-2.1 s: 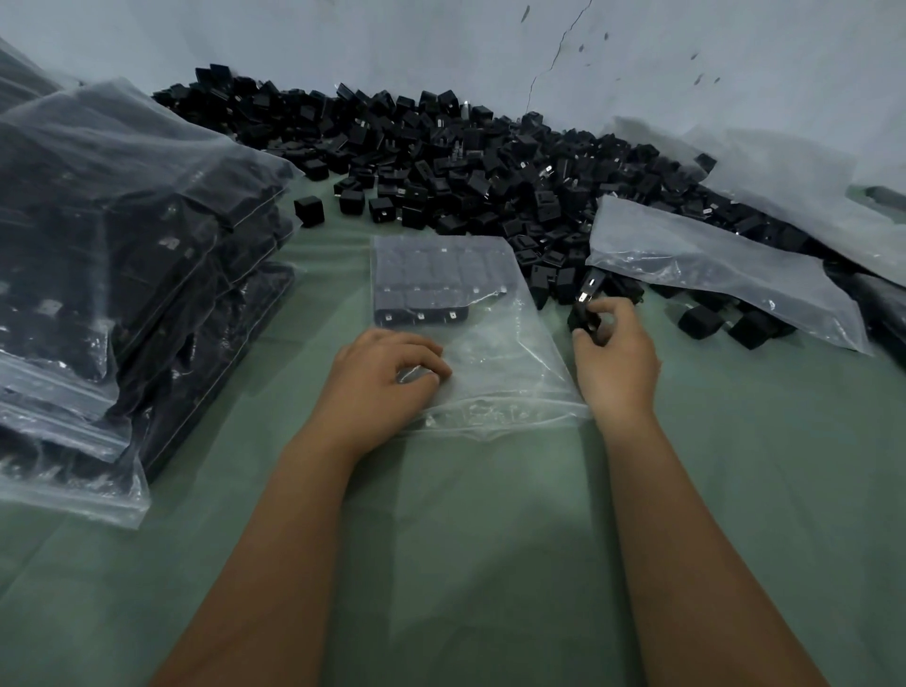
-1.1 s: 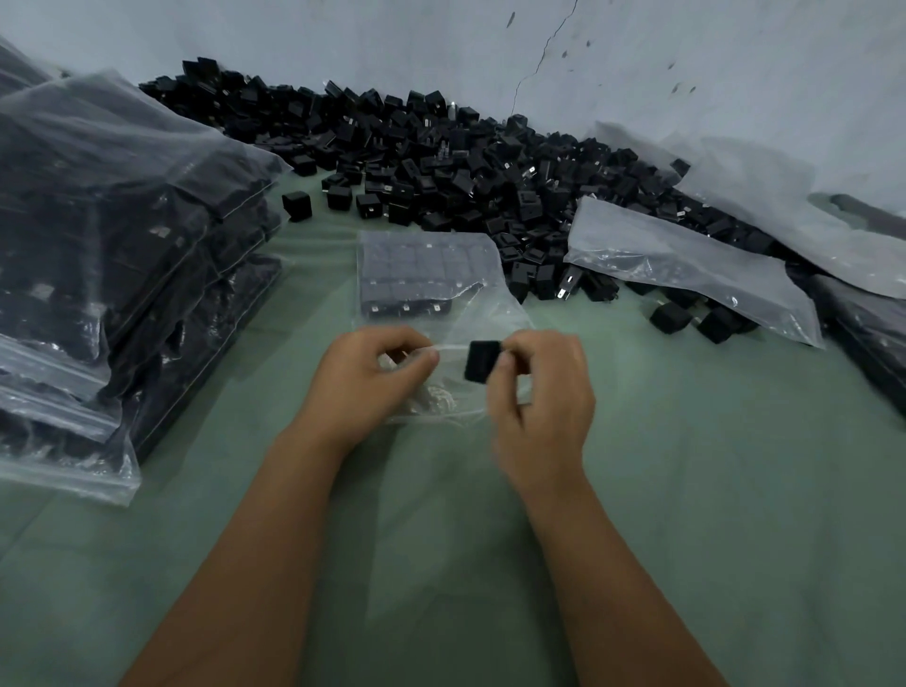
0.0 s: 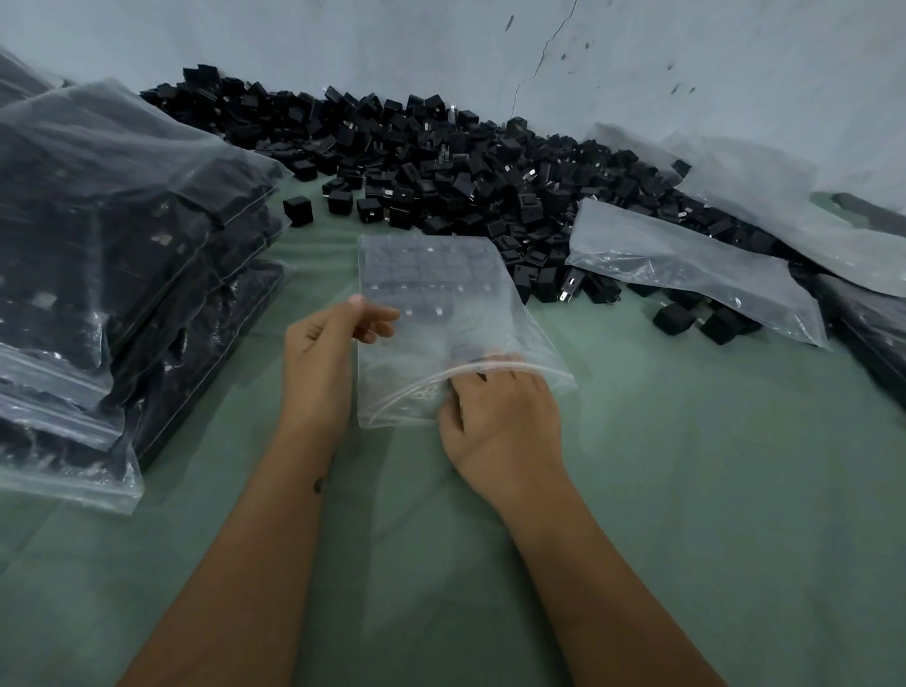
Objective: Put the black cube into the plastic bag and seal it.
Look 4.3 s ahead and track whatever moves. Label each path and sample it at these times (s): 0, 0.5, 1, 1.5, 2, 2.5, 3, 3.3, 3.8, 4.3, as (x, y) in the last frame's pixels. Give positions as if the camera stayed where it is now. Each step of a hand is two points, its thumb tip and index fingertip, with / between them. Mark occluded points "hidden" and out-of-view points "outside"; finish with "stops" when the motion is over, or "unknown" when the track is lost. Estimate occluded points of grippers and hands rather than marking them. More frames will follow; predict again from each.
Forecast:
black cube plug adapter: (470, 356) (479, 330) (467, 298) stops
black cube plug adapter: (674, 319) (674, 319) (674, 319) (674, 319) (630, 317) (590, 316) (554, 335) (557, 336) (453, 395) (457, 380)
left hand: (355, 301)/(395, 319) (346, 305)/(381, 314) (344, 302)/(376, 306) (394, 313)/(418, 311) (442, 380)/(455, 373) (445, 375)/(456, 372) (452, 377)/(457, 376) (472, 385)/(466, 365) (443, 360)/(446, 365) (442, 352)/(449, 352)
right hand: (455, 397)/(460, 404) (457, 371)/(463, 364) (443, 345)/(458, 336) (438, 380)/(443, 408) (619, 302)/(609, 296) (621, 327)/(607, 302) (570, 351)/(553, 299) (554, 351)/(561, 326) (461, 390)/(471, 377) (445, 388)/(471, 388)

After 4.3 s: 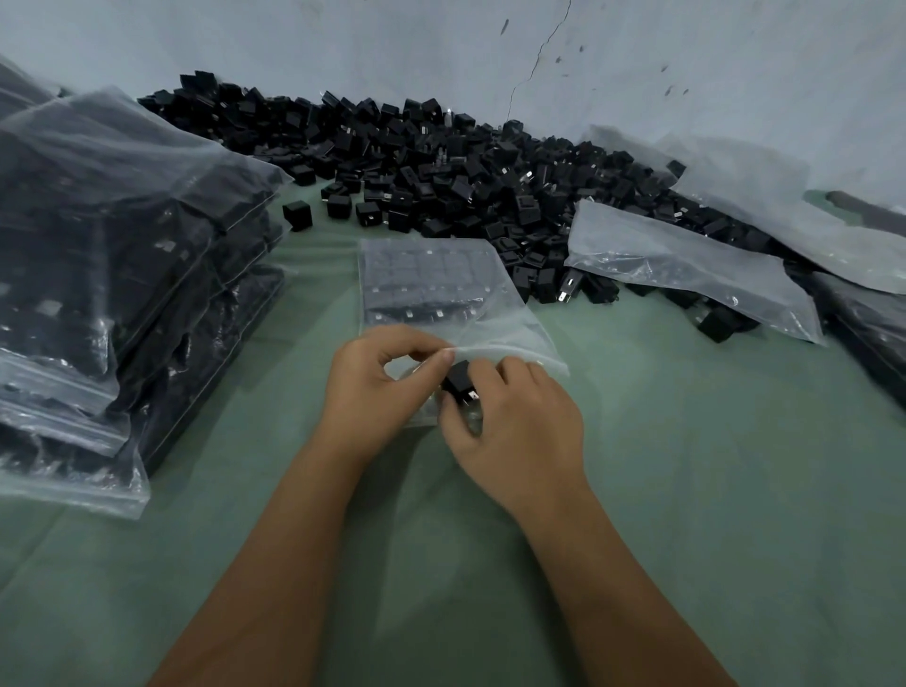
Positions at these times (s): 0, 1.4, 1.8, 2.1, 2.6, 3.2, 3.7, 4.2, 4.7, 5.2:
black cube plug adapter: (460, 381) (494, 324) hidden hidden hidden (488, 305) stops
left hand: (445, 354)/(452, 353) (466, 362)/(468, 366) (466, 362)/(470, 364) (467, 361)/(470, 366) (460, 363)/(463, 370) (433, 364)/(426, 381) (445, 326)/(459, 316) (454, 332)/(464, 284) (478, 345)/(495, 307) (473, 343)/(470, 281)
right hand: (448, 390)/(473, 389) (476, 372)/(467, 390) unknown

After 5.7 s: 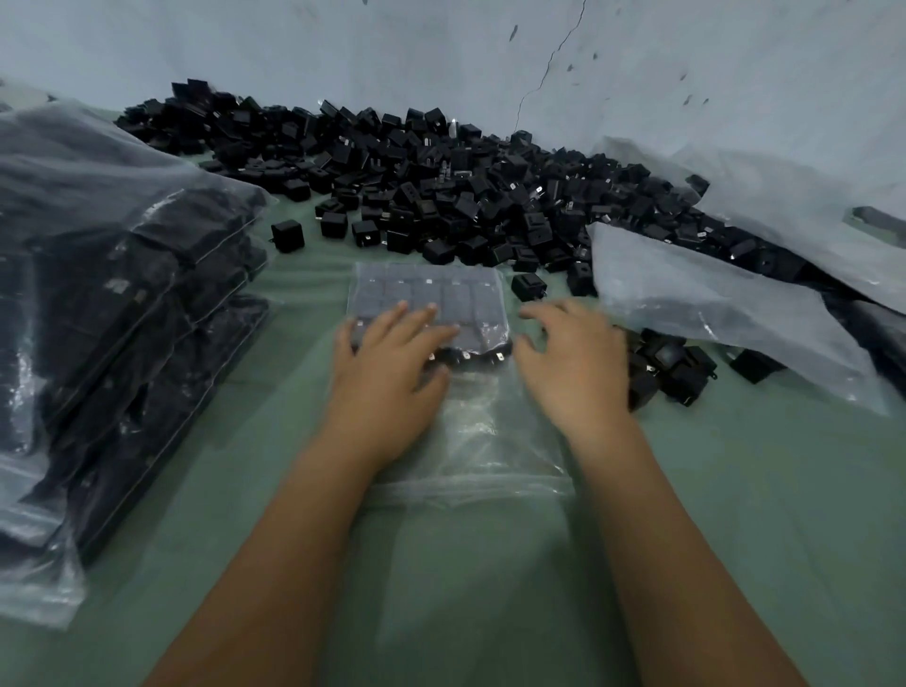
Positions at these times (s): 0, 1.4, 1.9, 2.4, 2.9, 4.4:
clear zip bag partly filled with black cubes: (447, 380) (442, 366) (442, 366) (440, 346) (444, 374) (438, 366)
black cube plug adapter: hidden (589, 404) (565, 358) (463, 413) (450, 441) (384, 395)
left hand: (446, 361)/(456, 314) (392, 405)/(407, 376) (447, 440)/(453, 409) (414, 376)/(420, 393) (408, 378)/(423, 386) (333, 374)/(342, 359)
right hand: (518, 329)/(518, 306) (582, 408)/(577, 363) (546, 366)/(584, 324) (446, 424)/(461, 381) (418, 438)/(457, 439) (377, 463)/(380, 437)

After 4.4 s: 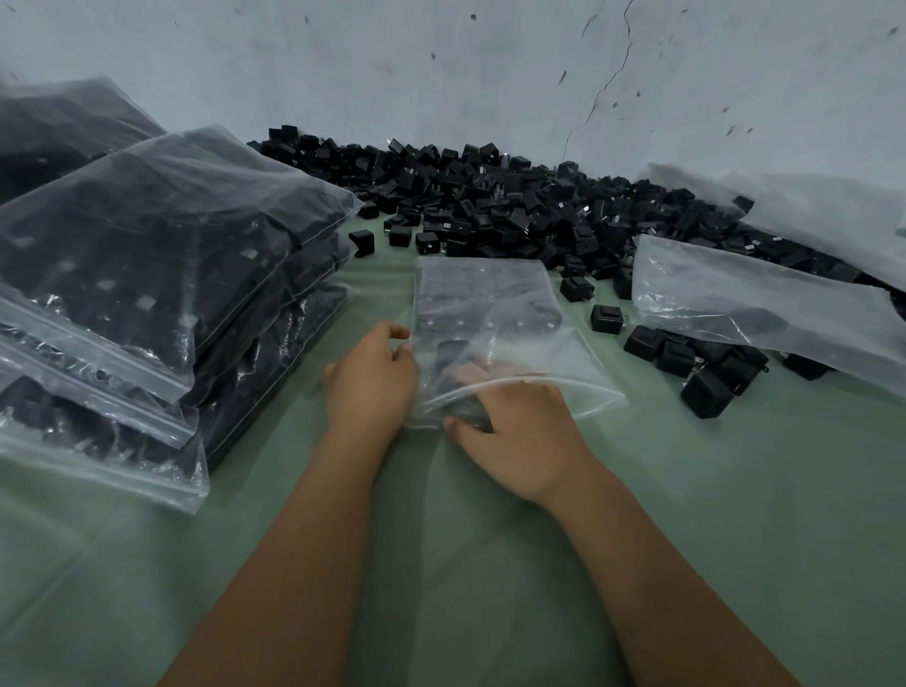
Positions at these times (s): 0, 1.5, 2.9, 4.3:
black cube plug adapter: (452, 354) (430, 347) hidden hidden
black cube plug adapter: (705, 394) hidden (490, 394) (465, 365)
left hand: (403, 344)/(411, 334) (436, 339)/(439, 325) (488, 350)/(481, 356) (414, 341)/(435, 324)
right hand: (443, 413)/(444, 396) (675, 364)/(693, 334) (501, 407)/(497, 385) (468, 387)/(474, 397)

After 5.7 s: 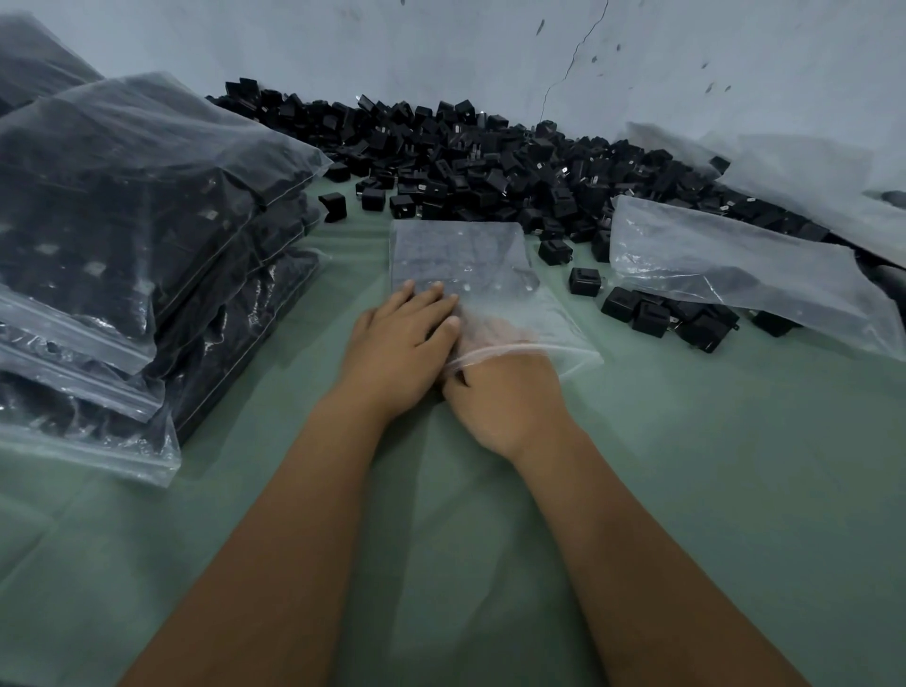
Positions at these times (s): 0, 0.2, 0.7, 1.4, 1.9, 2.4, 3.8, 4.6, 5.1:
black cube plug adapter: (651, 319) (651, 319) (646, 313) (619, 324) (465, 323) (465, 360) (476, 340) hidden hidden
left hand: (447, 313)/(454, 286) (449, 319)/(459, 291) (457, 327)/(470, 304) (505, 382)/(488, 318) (470, 354)/(479, 312) (452, 346)/(472, 322) (460, 307)/(479, 282) (471, 333)/(492, 319) (474, 334)/(495, 326)
right hand: (450, 357)/(449, 354) (492, 324)/(497, 360) (624, 328)/(647, 299) (611, 329)/(624, 301) (448, 339)/(457, 278) (480, 352)/(472, 347) (473, 348)/(476, 344) (482, 345)/(478, 350) (474, 345)/(470, 356)

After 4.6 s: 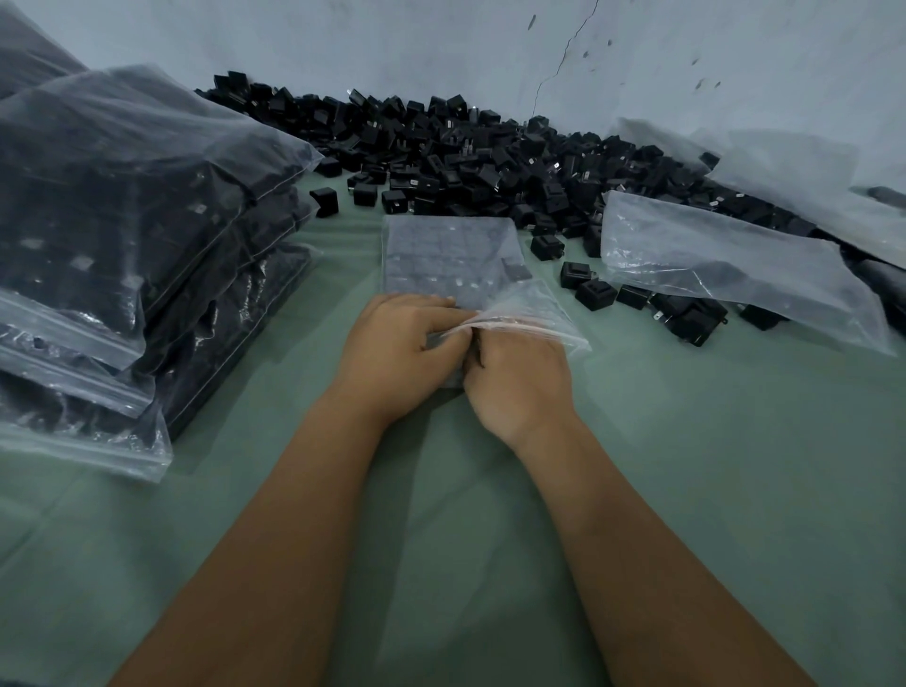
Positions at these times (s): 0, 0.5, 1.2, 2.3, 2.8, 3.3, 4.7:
black cube plug adapter: (596, 295) (596, 295) hidden (585, 313) (509, 303) hidden (498, 324)
left hand: (463, 328)/(484, 313) (466, 329)/(487, 321) (455, 324)/(439, 353) (459, 325)/(447, 340) (464, 322)/(442, 353) (448, 302)/(444, 337) (467, 311)/(467, 318)
right hand: (474, 340)/(470, 345) (466, 339)/(462, 351) (585, 283)/(569, 273) (573, 323)/(583, 296) (499, 314)/(489, 283) (487, 360)/(457, 327) (467, 343)/(476, 332)

